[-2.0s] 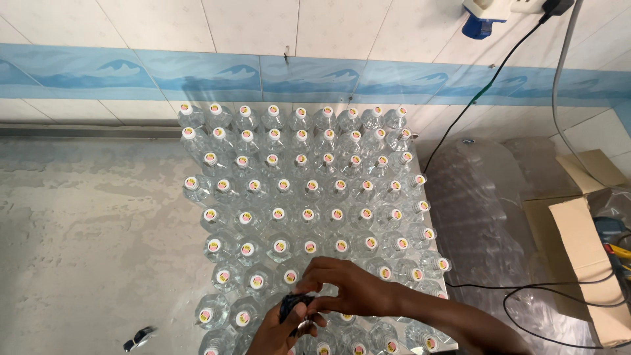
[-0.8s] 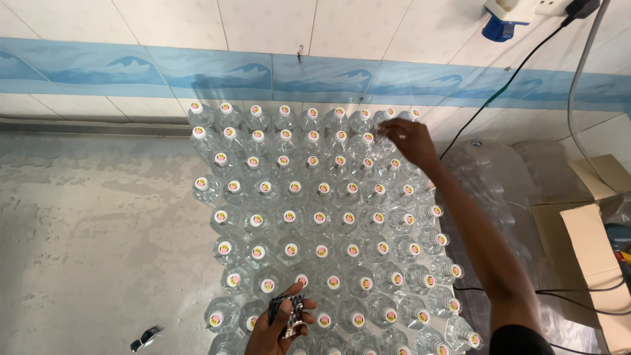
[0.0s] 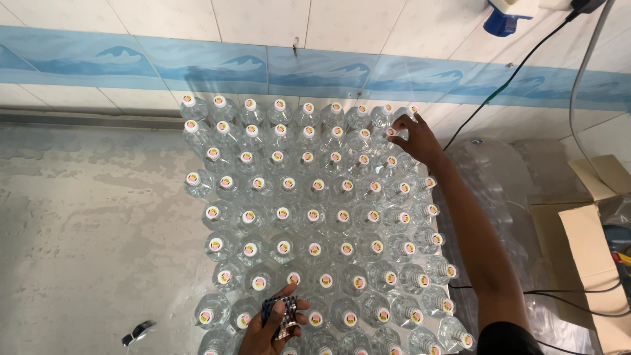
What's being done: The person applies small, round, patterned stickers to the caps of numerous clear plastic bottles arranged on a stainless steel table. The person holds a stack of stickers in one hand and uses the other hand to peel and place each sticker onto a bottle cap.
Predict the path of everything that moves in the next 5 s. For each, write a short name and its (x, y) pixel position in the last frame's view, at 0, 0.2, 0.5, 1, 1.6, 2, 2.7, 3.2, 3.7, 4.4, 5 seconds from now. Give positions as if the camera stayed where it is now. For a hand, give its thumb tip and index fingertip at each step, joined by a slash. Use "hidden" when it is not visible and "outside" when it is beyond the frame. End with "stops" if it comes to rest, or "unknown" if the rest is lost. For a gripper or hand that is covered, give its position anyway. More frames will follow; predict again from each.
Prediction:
stack of dark patterned cap stickers: (280, 314) (280, 314) (290, 302) (309, 311) (287, 307) (280, 313) (289, 309) (297, 297) (284, 302) (270, 313) (271, 315)
small clear patterned cap sticker: hidden hidden hidden hidden (320, 218) (363, 124) (365, 133) (360, 133) (360, 133) hidden hidden
small clear patterned cap sticker: hidden hidden hidden hidden hidden hidden hidden hidden (312, 183) (336, 131) (339, 131)
left hand: (278, 302)/(291, 288) (278, 302)/(291, 288) (289, 288)/(302, 276) (316, 302)/(331, 301) (286, 296)/(300, 284) (277, 302)/(291, 287) (286, 296)/(301, 284) (303, 289)/(319, 282) (282, 291)/(295, 275) (265, 302)/(280, 285) (267, 302)/(283, 286)
right hand: (388, 139)/(395, 131) (389, 138)/(393, 125) (373, 161)/(375, 141) (322, 312)/(310, 292) (328, 218)/(318, 203) (368, 121)/(362, 111) (362, 142)/(361, 124) (306, 287)/(293, 275) (319, 180)/(314, 173) (335, 134)/(338, 129) (336, 135)/(330, 126)

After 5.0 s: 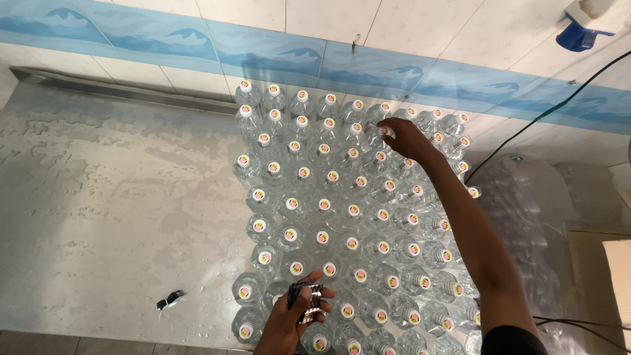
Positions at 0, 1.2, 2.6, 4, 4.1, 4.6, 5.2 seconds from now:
stack of dark patterned cap stickers: (306, 301) (320, 295) (235, 285) (261, 289) (260, 288) (232, 292) (215, 298)
small clear patterned cap sticker: hidden hidden (354, 124) (330, 129) (330, 129) hidden hidden
small clear patterned cap sticker: hidden hidden hidden hidden (251, 283) (287, 151) (320, 125)
left hand: (304, 288)/(318, 275) (328, 289)/(342, 281) (232, 272)/(252, 261) (267, 284)/(291, 279) (268, 284)/(289, 281) (229, 280)/(250, 262) (210, 286)/(232, 270)
right hand: (382, 135)/(376, 125) (336, 292)/(323, 278) (359, 123)/(358, 117) (265, 288)/(260, 275) (265, 284)/(259, 272) (298, 148)/(296, 143) (329, 127)/(331, 119)

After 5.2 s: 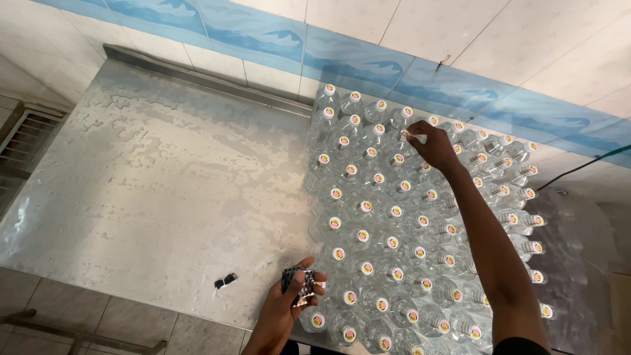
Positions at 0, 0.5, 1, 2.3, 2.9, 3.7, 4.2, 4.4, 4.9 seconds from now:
stack of dark patterned cap stickers: (299, 284) (304, 288) (328, 300) (243, 341) outside (301, 350) (357, 337) (366, 339) (320, 309)
small clear patterned cap sticker: hidden hidden hidden (380, 126) (379, 132) (388, 146) (398, 163) (398, 163) hidden
left hand: (300, 272)/(311, 261) (304, 276)/(315, 264) (334, 294)/(351, 287) (235, 327)/(248, 308) outside/(282, 352) (293, 341)/(305, 317) (370, 331)/(380, 314) (379, 332)/(390, 318) (323, 298)/(331, 279)
right hand: (406, 138)/(409, 130) (395, 150)/(399, 121) (342, 289)/(332, 281) (382, 120)/(379, 115) (374, 131)/(381, 126) (368, 155)/(364, 128) (372, 332)/(363, 324) (384, 330)/(376, 317) (397, 161)/(385, 157)

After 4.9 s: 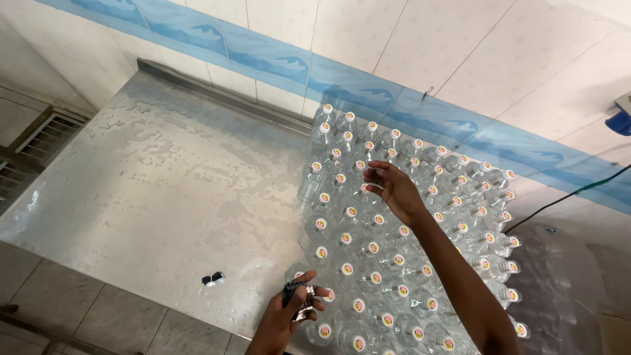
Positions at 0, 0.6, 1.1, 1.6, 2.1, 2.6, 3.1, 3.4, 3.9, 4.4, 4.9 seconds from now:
stack of dark patterned cap stickers: (299, 299) (274, 281) (262, 287) (263, 284) (265, 284) (269, 274) (306, 290) (304, 297) (253, 302) (231, 319) (223, 320)
small clear patterned cap sticker: (367, 177) (352, 150) (349, 122) (348, 132) (349, 136) (345, 135) (345, 135) (345, 135) hidden hidden hidden
small clear patterned cap sticker: hidden hidden hidden hidden hidden hidden hidden (314, 288) (297, 174) (320, 126) (320, 133)
left hand: (302, 285)/(312, 274) (276, 267)/(288, 259) (263, 271)/(274, 263) (264, 271)/(275, 262) (265, 271)/(276, 261) (270, 262)/(282, 252) (315, 282)/(330, 280) (313, 290)/(331, 280) (250, 287)/(266, 275) (224, 303)/(241, 291) (216, 305)/(235, 294)
right hand: (380, 169)/(370, 166) (349, 150)/(351, 147) (351, 121)/(347, 115) (349, 131)/(348, 127) (350, 143)/(353, 137) (335, 163)/(334, 142) (317, 293)/(309, 272) (321, 287)/(310, 273) (305, 175)/(300, 168) (331, 122)/(326, 119) (323, 133)/(328, 129)

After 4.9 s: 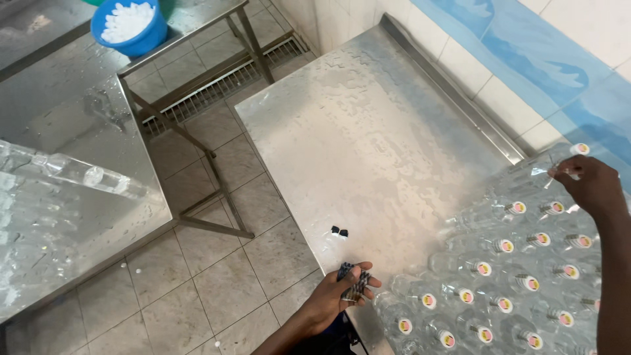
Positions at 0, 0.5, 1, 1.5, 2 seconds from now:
stack of dark patterned cap stickers: (353, 281) (356, 281) (356, 289) (393, 335) outside
left hand: (358, 267)/(370, 267) (361, 267)/(374, 267) (361, 276)/(375, 274) (408, 339)/(422, 337) outside
right hand: (550, 172)/(559, 171) (547, 177)/(566, 156) (537, 181)/(553, 155) (406, 347)/(402, 321) outside

